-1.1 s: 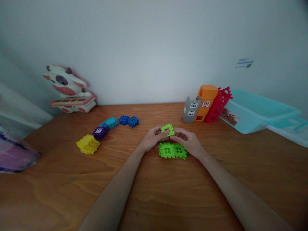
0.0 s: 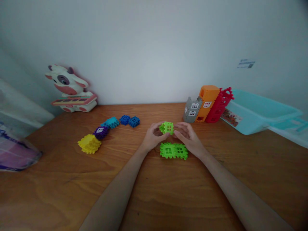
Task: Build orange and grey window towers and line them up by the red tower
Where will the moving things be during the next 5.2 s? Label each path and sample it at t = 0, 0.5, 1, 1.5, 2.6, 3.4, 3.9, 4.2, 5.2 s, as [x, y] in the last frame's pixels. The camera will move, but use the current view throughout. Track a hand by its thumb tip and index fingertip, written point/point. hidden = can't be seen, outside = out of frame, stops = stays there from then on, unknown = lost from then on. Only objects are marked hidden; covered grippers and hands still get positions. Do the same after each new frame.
green triangular window-block assembly: [167, 128] [172, 129] [173, 131] [173, 129] [171, 130] [170, 130] [169, 133] [169, 133] [172, 129]
left hand: [170, 135]/[167, 124] [172, 137]/[170, 126] [171, 134]/[173, 128] [171, 134]/[173, 125] [172, 137]/[174, 129] [172, 137]/[171, 125] [172, 138]/[171, 127] [172, 138]/[171, 128] [171, 134]/[169, 125]
right hand: [175, 133]/[175, 125] [173, 136]/[173, 124] [174, 134]/[169, 129] [176, 132]/[172, 124] [176, 132]/[174, 127] [176, 134]/[173, 124] [175, 136]/[172, 128] [174, 137]/[172, 128] [176, 133]/[175, 124]

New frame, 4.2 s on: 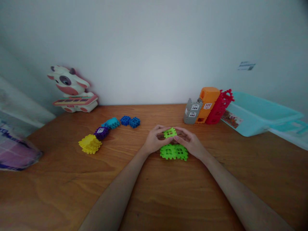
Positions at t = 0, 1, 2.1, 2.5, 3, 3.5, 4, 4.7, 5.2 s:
green triangular window-block assembly: [170, 133] [172, 129] [163, 125] [161, 125] [164, 128] [166, 129] [163, 128] stops
left hand: [172, 139]/[172, 129] [172, 135]/[170, 126] [165, 128]/[161, 122] [165, 130]/[159, 120] [168, 133]/[163, 123] [170, 134]/[163, 122] [168, 133]/[163, 123] stops
right hand: [175, 137]/[172, 129] [177, 134]/[175, 124] [174, 134]/[175, 128] [171, 162]/[167, 141] [167, 159]/[165, 147] [185, 127]/[183, 125] [190, 124]/[185, 126] [178, 132]/[180, 134] [181, 130]/[183, 129]

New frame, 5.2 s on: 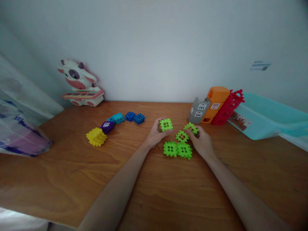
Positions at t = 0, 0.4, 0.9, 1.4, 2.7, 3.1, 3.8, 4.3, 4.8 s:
green triangular window-block assembly: [166, 125] [166, 126] [168, 128] [169, 128] [171, 129] [171, 130] [172, 131] stops
green square window panel: [192, 128] [188, 128] [187, 126] [187, 126] [186, 129] [184, 131] [183, 132] stops
left hand: [173, 131]/[167, 120] [173, 132]/[167, 121] [175, 135]/[170, 122] [175, 135]/[170, 122] [176, 137]/[173, 122] [177, 139]/[174, 125] [177, 141]/[175, 126] [178, 137]/[174, 128] [177, 137]/[176, 130]
right hand: [186, 129]/[188, 128] [186, 129]/[187, 126] [189, 127]/[187, 122] [187, 128]/[188, 124] [186, 129]/[187, 125] [185, 130]/[184, 126] [183, 132]/[183, 126] [181, 134]/[181, 129] [179, 136]/[178, 132]

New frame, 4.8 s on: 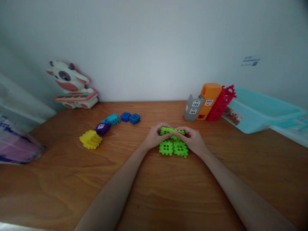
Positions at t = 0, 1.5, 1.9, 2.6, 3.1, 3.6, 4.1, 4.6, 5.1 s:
green square window panel: [179, 132] [177, 131] [175, 131] [172, 129] [175, 132] [174, 131] [174, 131] [176, 133] [177, 134]
green square window panel: [177, 137] [177, 137] [177, 137] [181, 134] [182, 135] [184, 134] [188, 135] [185, 131] [179, 133]
left hand: [173, 135]/[171, 128] [173, 137]/[168, 127] [172, 135]/[165, 125] [169, 133]/[164, 124] [171, 135]/[168, 127] [168, 132]/[168, 126] [167, 130]/[168, 126] [169, 131]/[170, 127] [168, 128]/[172, 128]
right hand: [174, 133]/[174, 130] [176, 135]/[173, 132] [175, 134]/[176, 125] [181, 133]/[181, 131] [181, 134]/[183, 130] [182, 137]/[185, 131] [184, 139]/[186, 132] [182, 130]/[183, 126] [181, 130]/[178, 127]

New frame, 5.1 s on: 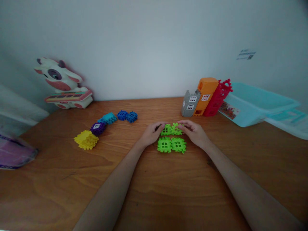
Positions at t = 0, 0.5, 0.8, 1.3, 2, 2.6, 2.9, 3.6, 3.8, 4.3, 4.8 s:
right hand: [178, 126]/[176, 123] [181, 124]/[178, 117] [180, 124]/[183, 123] [178, 126]/[178, 122] [175, 128]/[175, 127] [176, 129]/[175, 127] [176, 128]/[176, 127] [176, 130]/[177, 127] [175, 130]/[177, 126] [174, 130]/[173, 129] [173, 129]/[173, 129]

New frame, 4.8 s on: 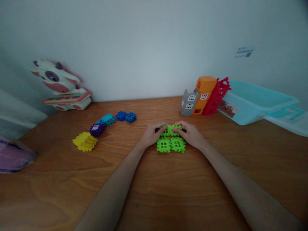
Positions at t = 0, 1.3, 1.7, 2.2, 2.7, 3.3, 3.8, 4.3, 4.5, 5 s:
green triangular window-block assembly: [166, 131] [163, 130] [163, 130] [162, 131] [160, 129] [161, 128] [161, 129] [160, 127] stops
green square window panel: hidden hidden hidden hidden hidden hidden [172, 127] [170, 123] stops
green square window panel: [176, 130] [174, 130] [173, 129] [173, 130] [170, 129] [171, 128] [173, 131] [172, 129] stops
green square window panel: hidden [179, 144] [179, 144] [179, 144] [179, 144] [179, 139] [189, 119] [187, 117] [185, 116] [181, 119]
left hand: [167, 127]/[170, 126] [169, 131]/[169, 126] [169, 132]/[168, 126] [169, 130]/[169, 126] [165, 127]/[165, 123] [167, 130]/[165, 124] [168, 133]/[165, 125] [168, 132]/[163, 121] stops
right hand: [172, 129]/[173, 128] [172, 134]/[172, 132] [172, 135]/[172, 132] [171, 134]/[172, 132] [176, 137]/[180, 133] [177, 139]/[179, 135] [188, 117]/[189, 119] [184, 120]/[184, 118] [184, 119]/[183, 119] [182, 119]/[184, 114]

